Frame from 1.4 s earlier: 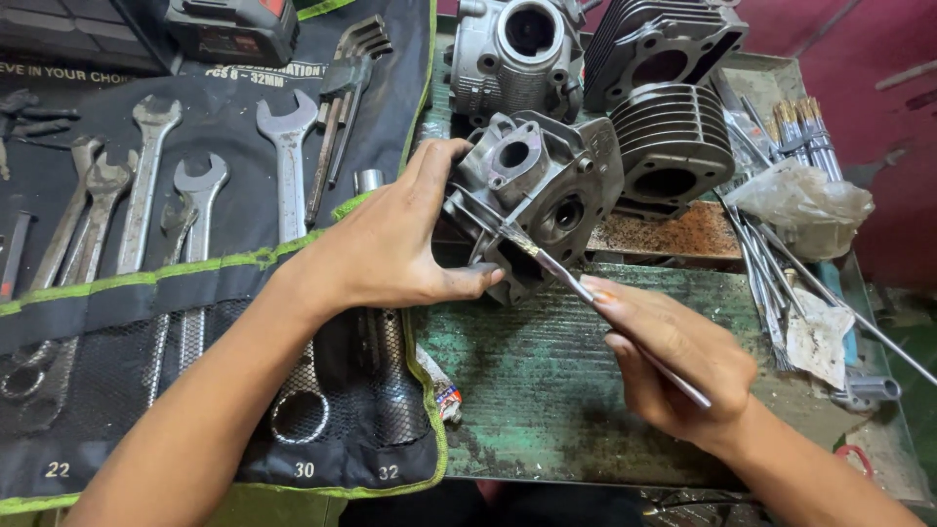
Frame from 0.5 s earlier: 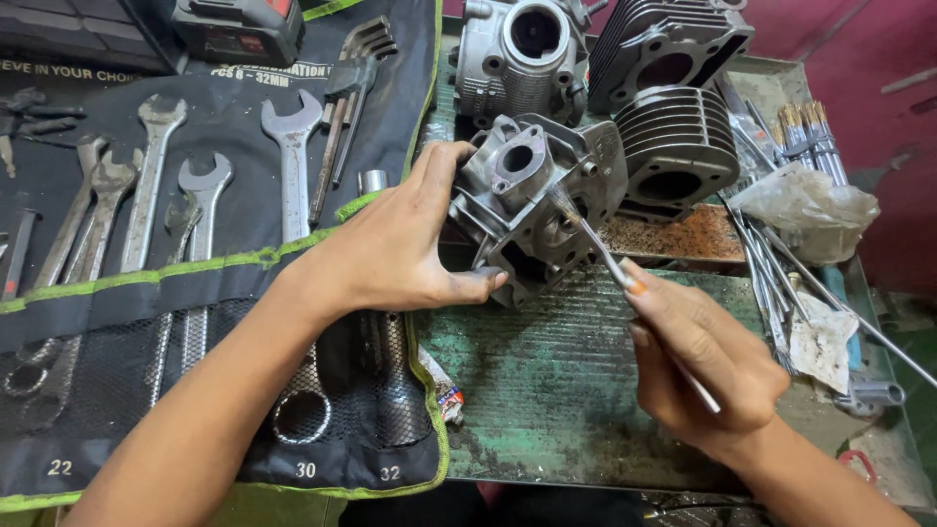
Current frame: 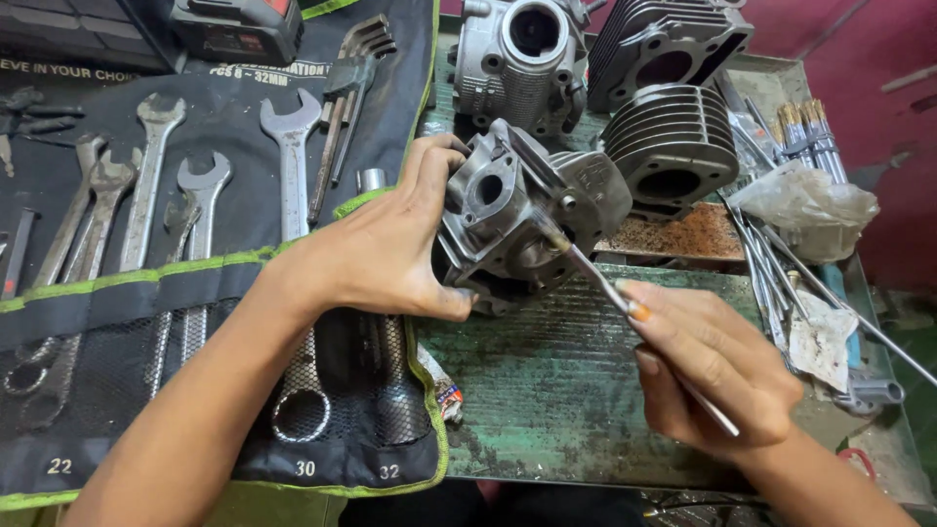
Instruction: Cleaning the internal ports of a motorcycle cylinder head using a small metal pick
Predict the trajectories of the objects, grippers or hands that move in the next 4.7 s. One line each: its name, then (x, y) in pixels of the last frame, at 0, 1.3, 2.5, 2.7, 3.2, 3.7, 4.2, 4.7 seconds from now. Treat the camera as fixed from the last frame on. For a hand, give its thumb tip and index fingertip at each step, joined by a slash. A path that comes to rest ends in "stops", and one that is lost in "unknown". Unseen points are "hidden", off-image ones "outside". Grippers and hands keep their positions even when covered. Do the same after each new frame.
thin silver-handled brush: (634, 316) (697, 346) (712, 320) (728, 342) (687, 339) (705, 343) (734, 352) (703, 345)
left hand: (466, 312)/(461, 183) (478, 323)/(499, 150) (473, 311)/(505, 147) (473, 310)/(505, 145) (471, 312)/(503, 147) (473, 312)/(504, 144) (489, 317)/(507, 147) (495, 307)/(507, 148)
right hand: (647, 354)/(640, 315) (717, 372)/(695, 329) (738, 336)/(719, 307) (727, 337)/(720, 329) (696, 359)/(689, 329) (706, 341)/(688, 317) (743, 347)/(719, 334) (704, 348)/(679, 324)

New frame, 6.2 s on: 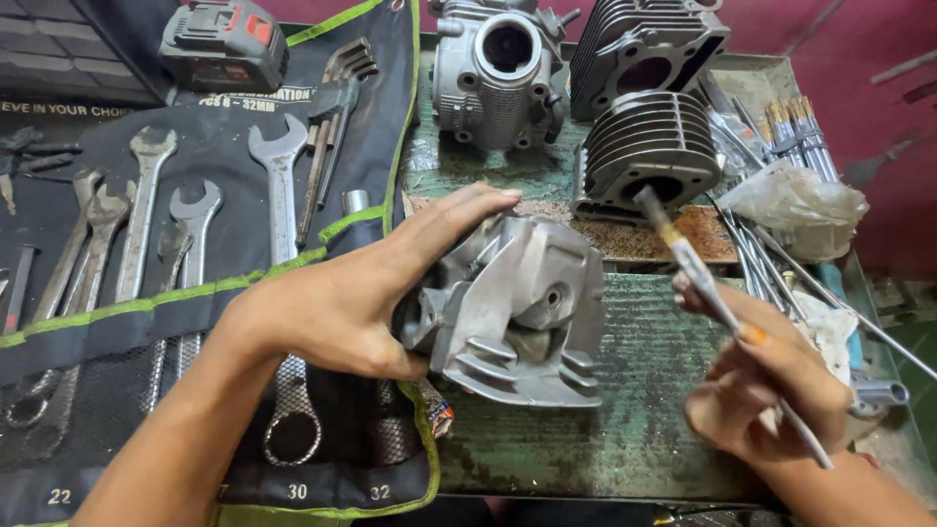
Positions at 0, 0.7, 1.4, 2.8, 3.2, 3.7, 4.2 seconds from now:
silver finned motorcycle cylinder head: (508, 307) (509, 312) (493, 311) (480, 301) (499, 263) (496, 260) (494, 254)
thin silver-handled brush: (732, 322) (659, 278) (634, 268) (627, 266) (644, 261) (657, 280) (635, 395)
left hand: (422, 371)/(504, 197) (419, 388)/(495, 200) (387, 341)/(486, 190) (457, 201)/(473, 153) (466, 208)/(471, 199) (442, 199)/(445, 197) (436, 211)/(438, 194)
right hand: (758, 383)/(754, 338) (643, 329)/(631, 269) (633, 332)/(629, 246) (538, 408)/(603, 264) (547, 381)/(627, 253) (612, 353)/(632, 280) (660, 444)/(641, 391)

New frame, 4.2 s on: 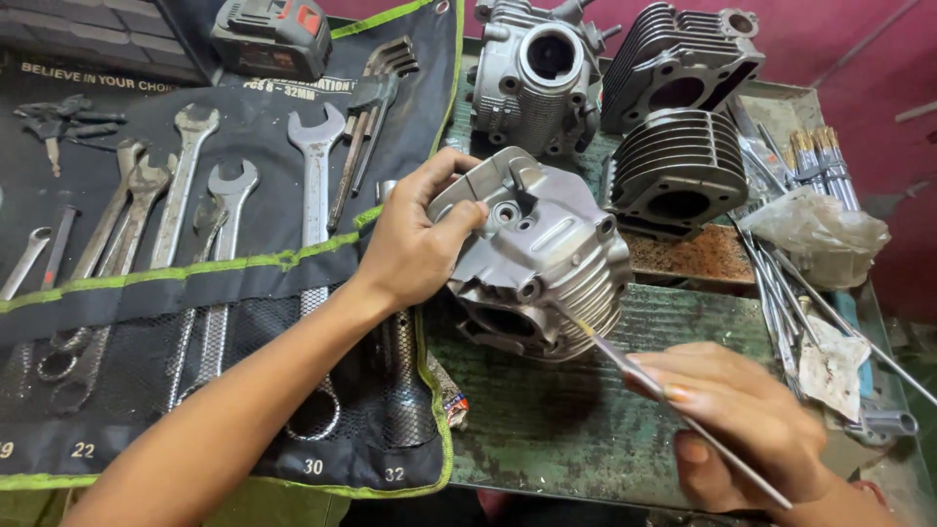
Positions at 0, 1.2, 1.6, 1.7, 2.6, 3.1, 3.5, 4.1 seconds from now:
thin silver-handled brush: (668, 400) (690, 371) (720, 359) (703, 386) (757, 370) (700, 413) (716, 390) (689, 426)
right hand: (691, 448)/(674, 397) (701, 401)/(688, 360) (739, 389)/(734, 347) (727, 413)/(705, 369) (777, 386)/(761, 348) (713, 443)/(696, 392) (731, 422)/(723, 380) (712, 479)/(689, 424)

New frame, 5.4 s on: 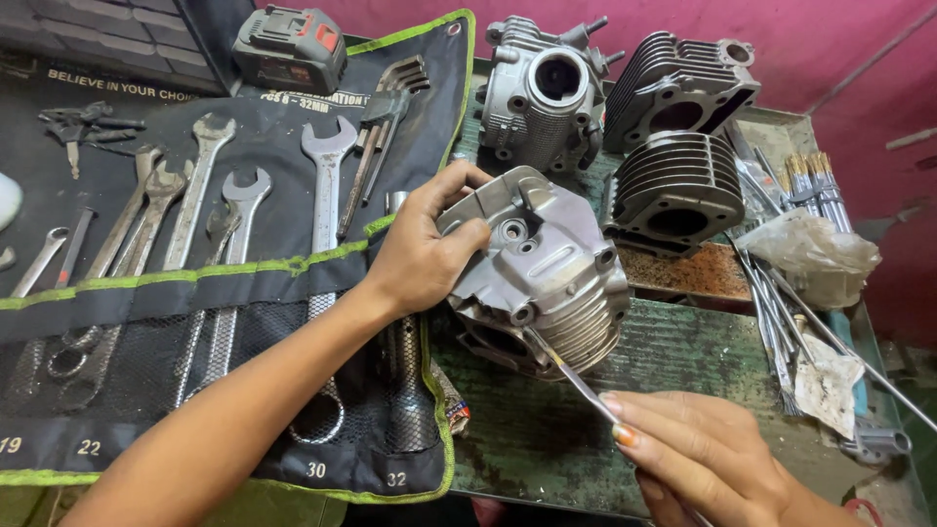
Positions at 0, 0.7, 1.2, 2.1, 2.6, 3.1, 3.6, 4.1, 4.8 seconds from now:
thin silver-handled brush: (618, 425) (607, 412) (608, 425) (684, 398) (707, 401) (734, 399) (703, 399) (707, 402) (709, 381)
right hand: (652, 480)/(626, 436) (631, 470)/(615, 427) (631, 500)/(624, 449) (701, 448)/(683, 395) (746, 446)/(710, 397) (764, 439)/(737, 391) (724, 438)/(703, 390) (732, 436)/(701, 392) (724, 414)/(700, 364)

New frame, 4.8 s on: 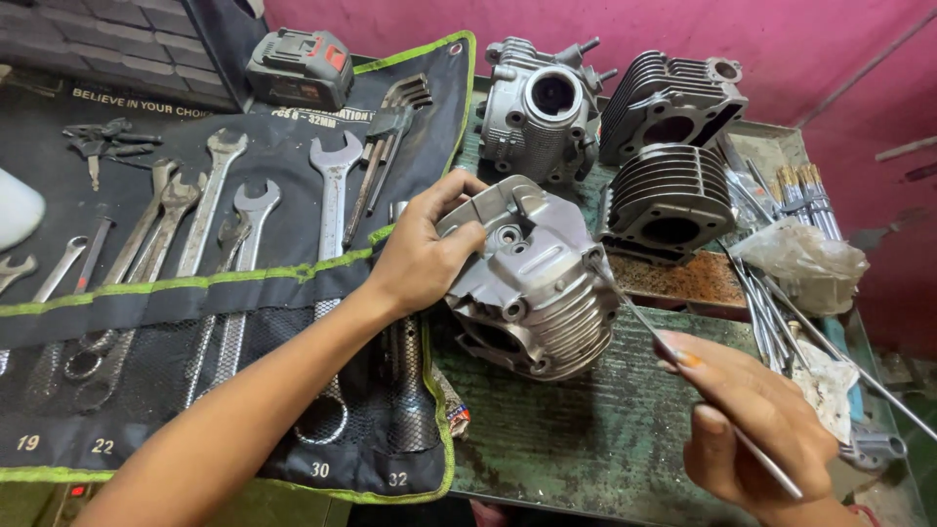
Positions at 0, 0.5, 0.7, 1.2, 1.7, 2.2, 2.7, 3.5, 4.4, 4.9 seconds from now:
thin silver-handled brush: (697, 376) (702, 384) (719, 371) (690, 375) (699, 385) (710, 386) (712, 375) (700, 382) (713, 380) (719, 374)
right hand: (711, 407)/(689, 360) (721, 402)/(690, 364) (727, 403)/(715, 358) (710, 405)/(686, 362) (711, 408)/(684, 365) (728, 404)/(698, 361) (723, 398)/(703, 354) (714, 410)/(688, 362) (728, 408)/(698, 360) (731, 408)/(709, 357)

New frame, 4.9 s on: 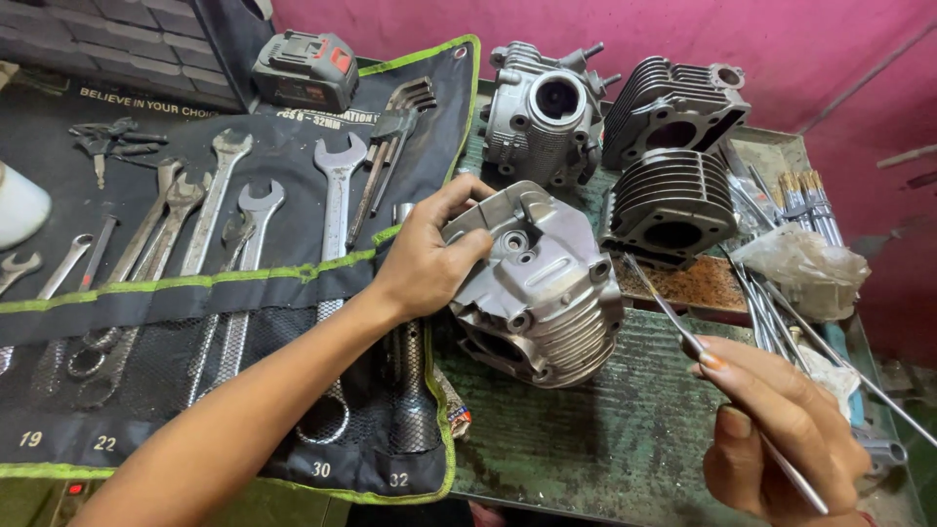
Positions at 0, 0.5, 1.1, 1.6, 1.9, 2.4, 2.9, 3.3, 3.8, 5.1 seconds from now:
thin silver-handled brush: (723, 381) (718, 385) (705, 397) (716, 394) (696, 396) (701, 392) (716, 397) (706, 398) (705, 399) (735, 396)
left hand: (483, 238)/(493, 223) (485, 237)/(495, 221) (483, 238)/(493, 221) (484, 238)/(494, 221) (485, 239)/(495, 222) (484, 238)/(493, 222) (485, 239)/(495, 223) (484, 239)/(491, 224) (518, 237)/(505, 233) (505, 235)/(498, 226)
right hand: (735, 415)/(713, 363) (729, 421)/(712, 371) (716, 425)/(690, 376) (730, 411)/(701, 374) (710, 427)/(686, 378) (717, 419)/(689, 371) (731, 419)/(701, 377) (719, 420)/(689, 376) (717, 424)/(692, 380) (751, 421)/(728, 382)

